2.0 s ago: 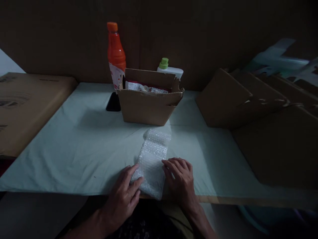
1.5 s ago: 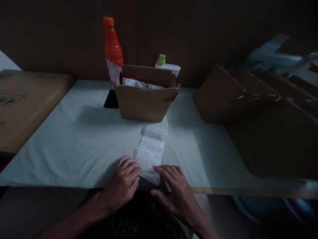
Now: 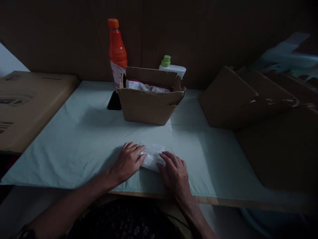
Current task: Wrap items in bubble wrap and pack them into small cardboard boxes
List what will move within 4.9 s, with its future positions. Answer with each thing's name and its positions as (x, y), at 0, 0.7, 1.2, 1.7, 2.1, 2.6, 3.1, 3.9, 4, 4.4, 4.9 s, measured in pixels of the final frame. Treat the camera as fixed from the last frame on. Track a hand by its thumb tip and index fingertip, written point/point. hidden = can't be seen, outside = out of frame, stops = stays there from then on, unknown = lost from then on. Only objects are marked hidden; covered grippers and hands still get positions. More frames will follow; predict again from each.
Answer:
bubble wrap strip: (152, 158) (147, 165) (165, 128) (188, 80) (144, 100) (142, 96) (145, 99) (121, 119) (120, 120) (117, 116) hidden
small cardboard box with snack packets: (150, 100) (150, 100) (150, 100) (156, 98) (155, 95) (154, 92) (152, 99) (127, 117) (129, 117) (125, 113) outside
left hand: (144, 154)/(147, 150) (142, 163)/(136, 146) (139, 114)/(140, 91) (126, 111)/(136, 105) (130, 109)/(137, 102) (132, 106)/(137, 99) (130, 110)/(124, 96) (105, 142)/(100, 130) (106, 144)/(93, 124) (94, 140)/(89, 107) unknown
right hand: (161, 164)/(159, 157) (156, 171)/(153, 159) unknown

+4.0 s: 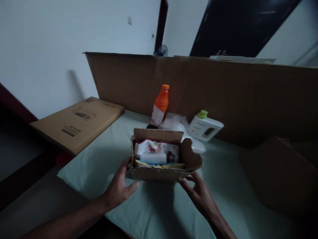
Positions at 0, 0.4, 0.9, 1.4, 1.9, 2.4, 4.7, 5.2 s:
small cardboard box with snack packets: (161, 159) (160, 155) (93, 110) (109, 101) (109, 100) (117, 104) stops
bubble wrap sheet: hidden hidden hidden hidden hidden hidden (194, 145) (236, 185)
left hand: (137, 178)/(131, 155) (132, 172)/(132, 139) unknown
right hand: (179, 176)/(180, 168) (172, 172)/(176, 165) (111, 116)/(114, 103) (130, 157)/(126, 147) (128, 157)/(124, 152) (123, 160)/(124, 156) (206, 151)/(201, 145) (264, 218)/(257, 211)

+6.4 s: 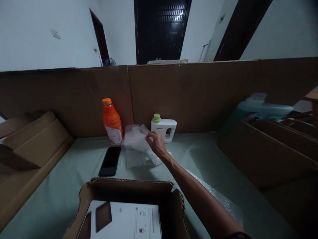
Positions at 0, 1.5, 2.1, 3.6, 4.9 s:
small cardboard box with white carton: (129, 216) (110, 216) (128, 216) (155, 167) (153, 165)
bubble wrap sheet: (144, 144) (186, 188) (218, 205) stops
left hand: (98, 175)/(89, 186) outside outside/(106, 224) (140, 187)/(133, 172) (136, 194)/(125, 173)
right hand: (147, 138)/(146, 138) (198, 192)/(199, 187) outside/(172, 225) (184, 197)/(178, 179) (207, 174)/(200, 164)

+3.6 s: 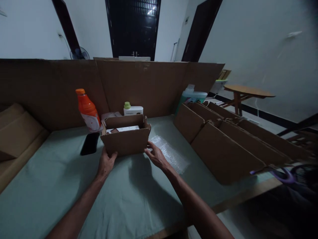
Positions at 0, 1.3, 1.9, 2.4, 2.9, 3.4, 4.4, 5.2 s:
bubble wrap sheet: (175, 159) (175, 159) (175, 159) (175, 159) (175, 159) (165, 150) (153, 167) (157, 173)
bubble wrap sheet: (167, 151) (167, 151) (162, 150) (163, 151) (152, 163) (155, 197) (155, 215) (154, 217)
left hand: (116, 151)/(111, 144) (114, 158)/(105, 146) (119, 176)/(119, 165) (124, 207)/(127, 197) (135, 188)/(135, 177) (147, 203)/(147, 205) (146, 208)/(148, 213) (144, 209)/(146, 211)
right hand: (144, 150)/(142, 142) (150, 128)/(150, 126) (175, 169)/(169, 166) (174, 170)/(169, 171) (150, 182)/(149, 185) (174, 157)/(178, 159) (161, 178)/(163, 171) (177, 215)/(167, 197)

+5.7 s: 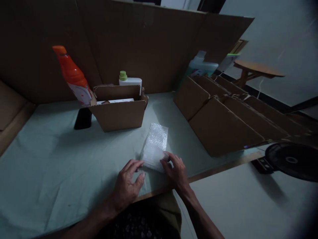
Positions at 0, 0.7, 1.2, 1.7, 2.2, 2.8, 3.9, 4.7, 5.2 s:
small cardboard box with white carton: (119, 109) (119, 109) (119, 109) (119, 109) (119, 109) (119, 109) (119, 109) (120, 102) (117, 103)
bubble wrap sheet: (157, 143) (158, 140) (158, 148) (156, 151) (155, 158) (143, 169) (138, 166) (142, 83) (139, 96)
bubble wrap sheet: (154, 158) (154, 156) (156, 164) (154, 164) (153, 166) (144, 172) (138, 167) (140, 83) (139, 96)
left hand: (143, 170)/(146, 161) (144, 164)/(153, 159) (146, 161)/(152, 156) (145, 170)/(151, 161) (145, 161)/(147, 154) (145, 173)/(147, 164) (132, 177)/(140, 167) (106, 110)/(107, 107) (106, 109)/(107, 106)
right hand: (162, 159)/(161, 153) (159, 165)/(153, 160) (163, 170)/(162, 163) (159, 170)/(155, 163) (160, 173)/(157, 165) (148, 174)/(144, 173) (142, 168)/(141, 154) (144, 82)/(149, 83) (139, 96)/(144, 94)

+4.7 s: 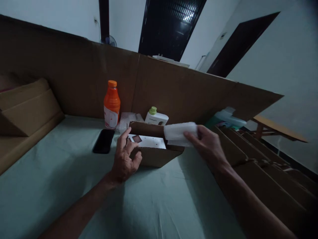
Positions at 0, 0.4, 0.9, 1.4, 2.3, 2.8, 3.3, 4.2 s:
small cardboard box with white carton: (153, 146) (151, 146) (151, 146) (151, 147) (127, 199) (117, 187) outside outside
bubble wrap sheet: (180, 133) (169, 141) (168, 143) (168, 143) (153, 183) (136, 172) hidden hidden
bubble wrap sheet: (180, 135) (169, 141) (168, 143) (168, 143) (153, 183) (136, 172) hidden hidden
left hand: (138, 151)/(139, 149) (137, 150)/(139, 148) (138, 151)/(139, 148) (135, 150)/(129, 132) outside/(75, 223) outside/(68, 180) unknown
right hand: (184, 134)/(187, 135) (169, 141)/(173, 138) (167, 141)/(170, 141) (191, 154)/(189, 152) (157, 210)/(156, 206) unknown

